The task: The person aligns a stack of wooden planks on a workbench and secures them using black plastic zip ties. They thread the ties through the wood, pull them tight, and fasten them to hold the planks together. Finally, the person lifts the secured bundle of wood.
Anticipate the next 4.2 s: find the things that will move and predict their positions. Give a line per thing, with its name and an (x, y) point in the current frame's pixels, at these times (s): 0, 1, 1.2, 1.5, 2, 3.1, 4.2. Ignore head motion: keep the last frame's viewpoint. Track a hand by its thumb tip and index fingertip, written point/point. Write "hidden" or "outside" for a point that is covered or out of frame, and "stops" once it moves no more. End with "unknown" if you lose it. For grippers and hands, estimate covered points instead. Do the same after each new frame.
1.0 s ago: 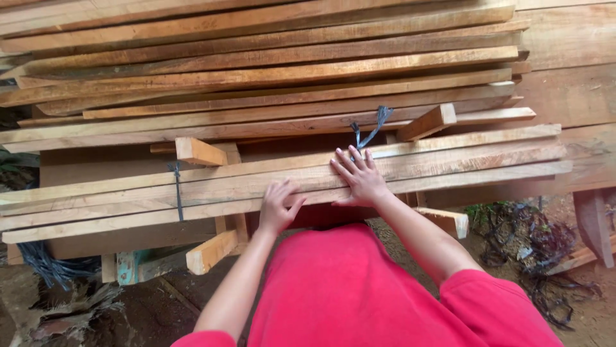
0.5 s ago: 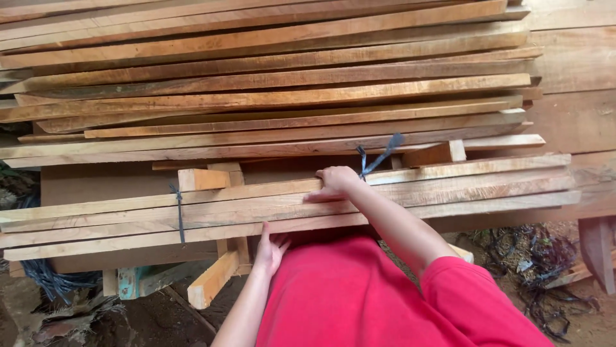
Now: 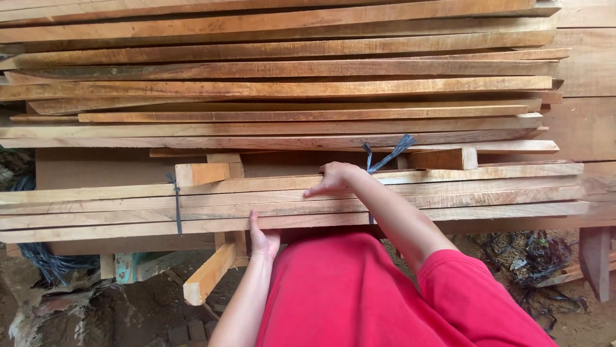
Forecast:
tied bundle of wooden planks: (279, 202) (303, 203) stops
left hand: (250, 207)/(259, 205) (252, 213)/(264, 210) (247, 211)/(264, 208) (241, 213)/(253, 210) (242, 211)/(254, 207) (239, 206)/(254, 202) (224, 213)/(237, 210)
right hand: (306, 196)/(322, 180) (329, 187)/(345, 179) (332, 184)/(350, 175) (331, 185)/(348, 178) (332, 185)/(350, 180) (331, 216)/(332, 169) (354, 196)/(368, 180)

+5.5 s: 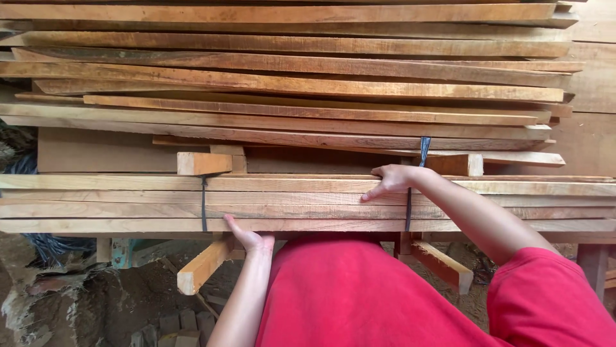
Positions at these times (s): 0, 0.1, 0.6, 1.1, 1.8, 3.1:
tied bundle of wooden planks: (308, 203) (308, 205) (299, 218) (309, 222) (562, 228) outside
left hand: (224, 216)/(237, 211) (221, 219)/(234, 213) (170, 236)/(197, 227) (168, 248)/(199, 226) (498, 249)/(437, 210) outside
right hand: (363, 200)/(376, 181) (368, 201)/(379, 180) (380, 213)/(393, 184) (403, 223)/(416, 182) outside outside

